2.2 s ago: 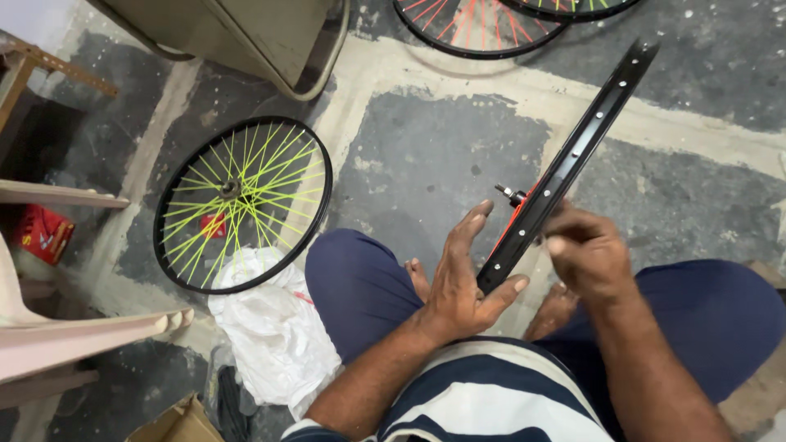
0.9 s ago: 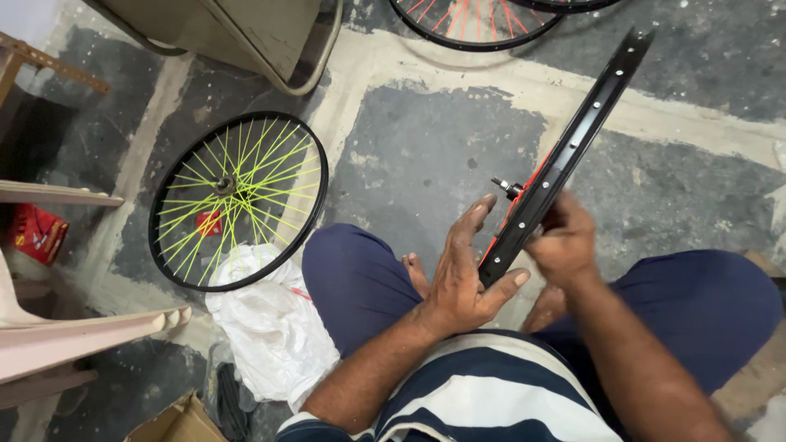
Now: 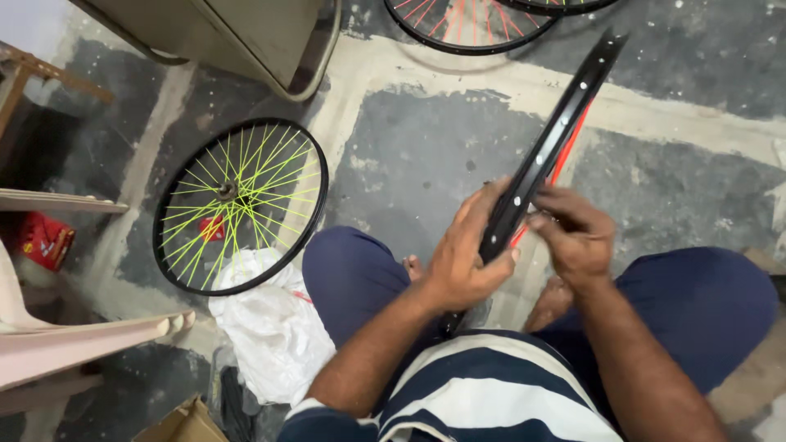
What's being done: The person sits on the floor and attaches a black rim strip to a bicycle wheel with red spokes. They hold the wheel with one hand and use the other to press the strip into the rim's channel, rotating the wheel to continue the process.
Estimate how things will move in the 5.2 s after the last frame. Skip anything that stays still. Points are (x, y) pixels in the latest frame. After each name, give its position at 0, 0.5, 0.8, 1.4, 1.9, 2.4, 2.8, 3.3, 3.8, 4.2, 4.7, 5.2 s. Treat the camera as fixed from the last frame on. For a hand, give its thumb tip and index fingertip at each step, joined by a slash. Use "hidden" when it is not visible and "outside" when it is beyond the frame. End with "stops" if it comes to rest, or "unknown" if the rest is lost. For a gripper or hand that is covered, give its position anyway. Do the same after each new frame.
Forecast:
left hand: (510, 255)/(498, 178) (517, 273)/(475, 188) (512, 274)/(469, 189) (511, 274)/(468, 189) (512, 274)/(472, 191) (509, 268)/(466, 224) (511, 269)/(465, 211) (515, 284)/(466, 203) (521, 280)/(470, 195) (523, 281)/(476, 198) (522, 282)/(476, 199) (520, 286)/(469, 204)
right hand: (532, 222)/(538, 201) (499, 231)/(507, 196) (499, 227)/(517, 210) (531, 242)/(529, 224) (499, 232)/(503, 205) (492, 237)/(487, 202) (496, 238)/(484, 221) (526, 244)/(525, 230) (512, 230)/(512, 195) (509, 230)/(521, 192) (509, 228)/(520, 209) (511, 255)/(497, 226)

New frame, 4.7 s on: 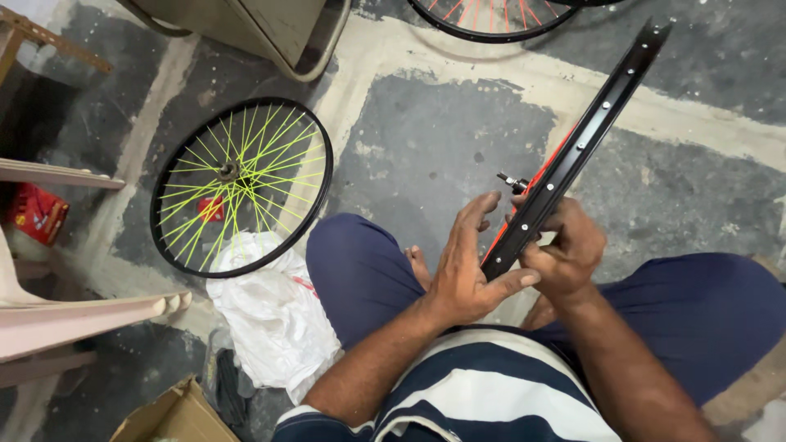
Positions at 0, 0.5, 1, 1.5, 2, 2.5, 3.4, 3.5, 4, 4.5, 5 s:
left hand: (532, 282)/(486, 195) (530, 285)/(478, 200) (531, 289)/(481, 201) (528, 282)/(477, 198) (531, 282)/(484, 199) (524, 278)/(475, 195) (530, 282)/(482, 203) (532, 283)/(484, 199) (528, 278)/(481, 195) (523, 271)/(476, 192) (521, 270)/(474, 191)
right hand: (516, 225)/(528, 206) (518, 253)/(505, 223) (540, 249)/(539, 234) (531, 246)/(511, 216) (528, 241)/(538, 200) (510, 231)/(511, 203) (512, 238)/(502, 210) (499, 232)/(503, 212) (507, 225)/(522, 211) (534, 226)/(523, 216) (519, 222)/(529, 210)

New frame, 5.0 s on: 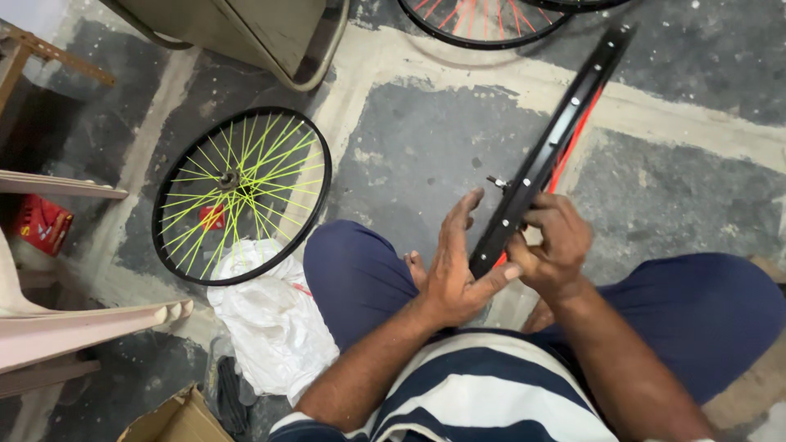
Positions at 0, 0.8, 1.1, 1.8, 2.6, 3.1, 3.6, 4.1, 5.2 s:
left hand: (514, 273)/(468, 196) (498, 277)/(484, 203) (502, 279)/(490, 205) (505, 275)/(471, 193) (505, 272)/(476, 190) stops
right hand: (514, 226)/(523, 214) (529, 208)/(523, 205) (508, 229)/(519, 201) (510, 226)/(515, 195) (508, 236)/(508, 196) (527, 231)/(533, 214) (509, 235)/(511, 194) (522, 231)/(530, 212) (518, 214)/(528, 204)

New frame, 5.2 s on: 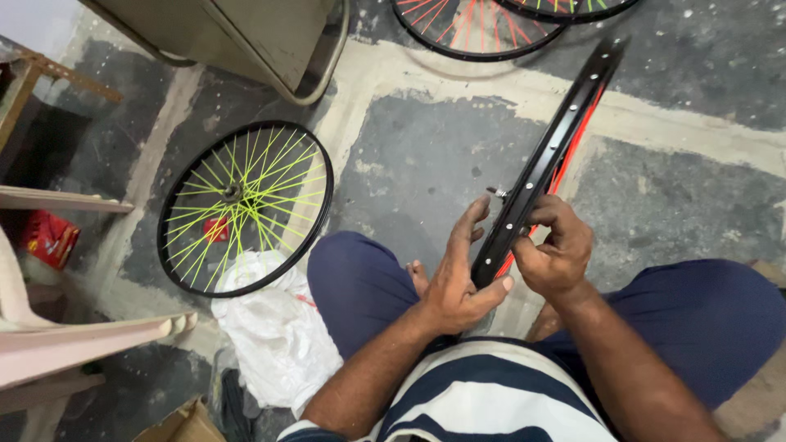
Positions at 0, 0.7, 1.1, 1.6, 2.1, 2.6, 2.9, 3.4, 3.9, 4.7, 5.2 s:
left hand: (507, 281)/(476, 200) (502, 280)/(489, 209) (496, 286)/(473, 215) (492, 288)/(465, 208) (496, 294)/(468, 212) (498, 292)/(472, 209) stops
right hand: (516, 226)/(526, 216) (522, 244)/(527, 229) (502, 243)/(512, 214) (497, 255)/(494, 217) (511, 253)/(515, 236) (502, 259)/(496, 220) (502, 248)/(503, 220) (493, 240)/(500, 218) (512, 257)/(516, 229) (504, 234)/(518, 221) (494, 241)/(495, 223)

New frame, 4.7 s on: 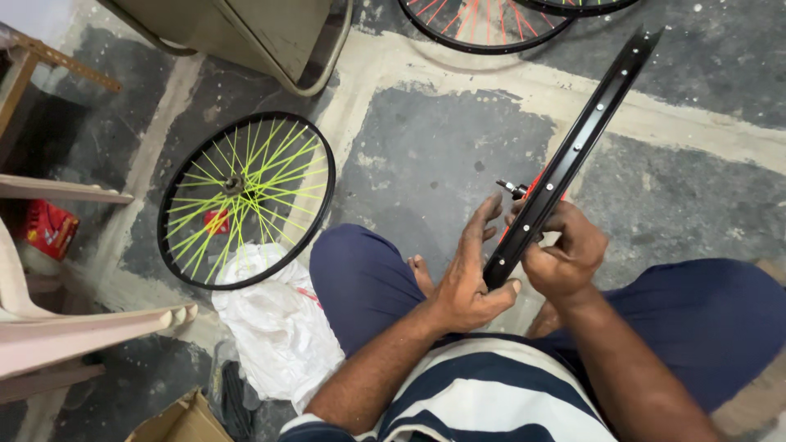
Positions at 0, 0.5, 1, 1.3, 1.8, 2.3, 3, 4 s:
black-rimmed bicycle wheel with red spokes: (565, 165) (566, 167) (568, 168) (562, 166) (571, 168) (558, 193) (580, 177) (565, 159)
left hand: (513, 285)/(484, 199) (513, 286)/(483, 200) (513, 286)/(487, 200) (514, 286)/(493, 202) (509, 280)/(507, 201) (513, 287)/(504, 212) (519, 289)/(521, 211) (508, 285)/(496, 199)
right hand: (514, 228)/(528, 215) (502, 235)/(504, 217) (537, 256)/(537, 227) (511, 221)/(524, 205) (509, 218)/(537, 213) (546, 238)/(544, 217) (533, 237)/(534, 205) (543, 239)/(537, 221)

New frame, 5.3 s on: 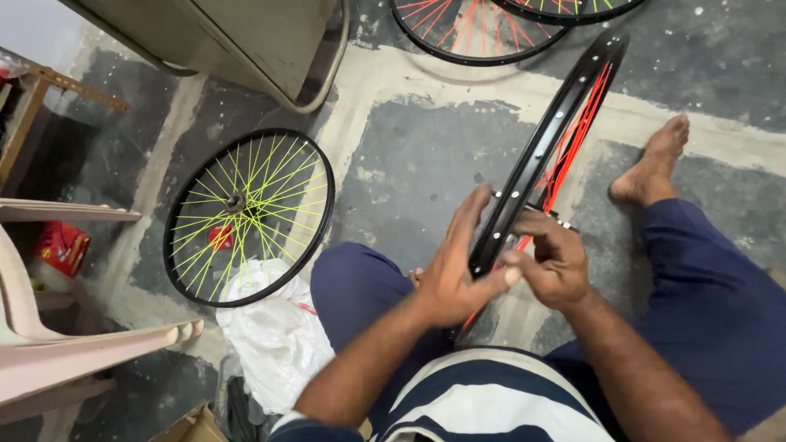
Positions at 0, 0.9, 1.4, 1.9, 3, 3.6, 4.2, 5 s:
black-rimmed bicycle wheel with red spokes: (548, 169) (541, 170) (538, 180) (543, 148) (513, 174) (514, 209) (507, 185) (516, 186)
left hand: (510, 272)/(477, 188) (498, 289)/(465, 204) (495, 298)/(465, 204) (505, 248)/(496, 167) (482, 288)/(455, 215) (490, 312)/(468, 239) (480, 295)/(432, 213) (487, 304)/(444, 218)
right hand: (512, 258)/(517, 236) (490, 233)/(501, 211) (527, 269)/(534, 249) (512, 200)/(528, 177) (464, 236)/(460, 211) (502, 266)/(506, 253) (507, 265)/(504, 226) (514, 261)/(489, 230)

